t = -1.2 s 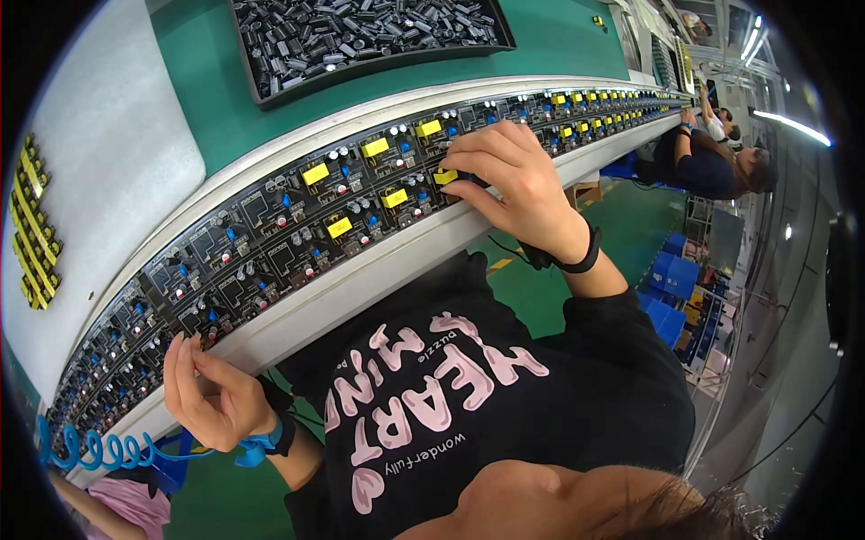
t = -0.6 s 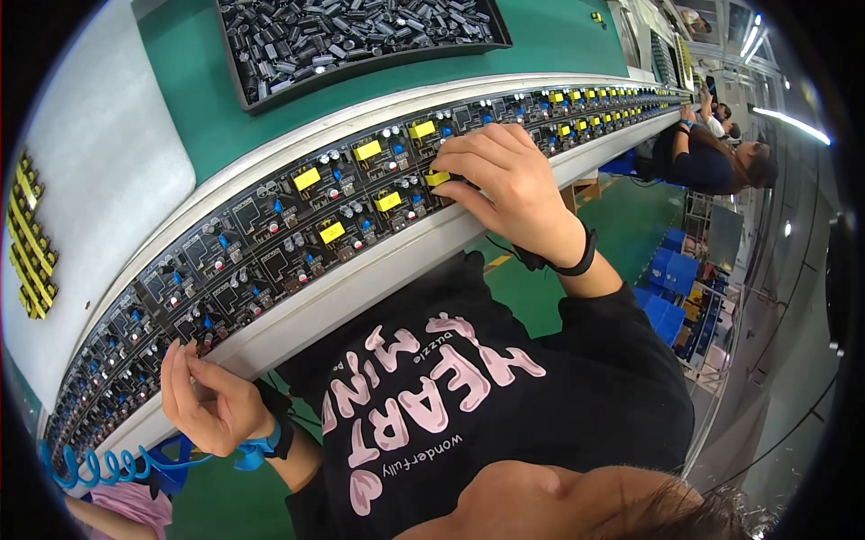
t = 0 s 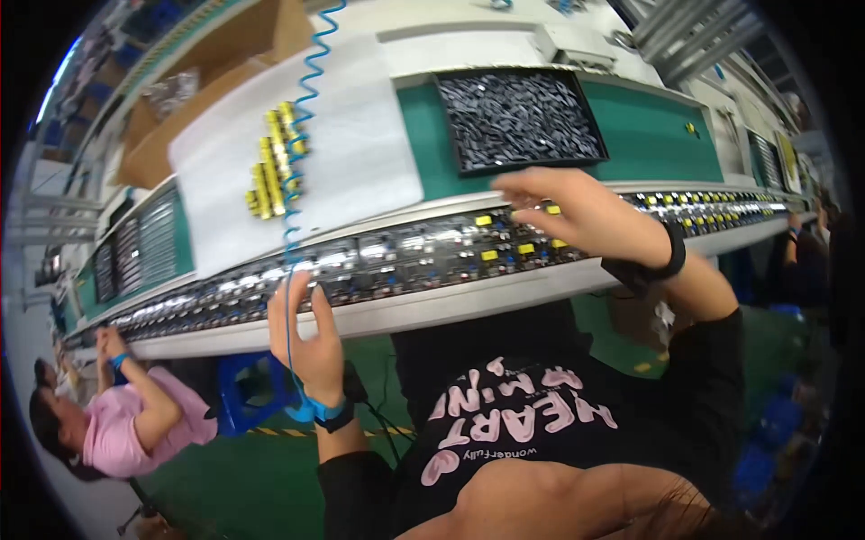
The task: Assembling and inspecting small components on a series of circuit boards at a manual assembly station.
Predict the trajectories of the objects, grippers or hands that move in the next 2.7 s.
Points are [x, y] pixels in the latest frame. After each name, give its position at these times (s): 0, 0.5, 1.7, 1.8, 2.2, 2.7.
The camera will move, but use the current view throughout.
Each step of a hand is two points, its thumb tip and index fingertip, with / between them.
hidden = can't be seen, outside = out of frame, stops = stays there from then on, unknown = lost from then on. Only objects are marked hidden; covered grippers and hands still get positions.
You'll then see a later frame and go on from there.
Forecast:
white foam sheet with yellow components: [291, 155] [289, 149] [318, 135] [318, 132] [335, 111] [535, 62]
left hand: [314, 293]/[304, 279] [213, 216]/[188, 214] [228, 189]/[224, 182] [217, 181]/[217, 172] [196, 160]/[199, 140] [391, 21]/[388, 14]
right hand: [524, 221]/[504, 189] [384, 114]/[395, 103] [433, 76]/[417, 63] [437, 76]/[421, 64] [489, 61]/[470, 43] [649, 81]/[637, 61]

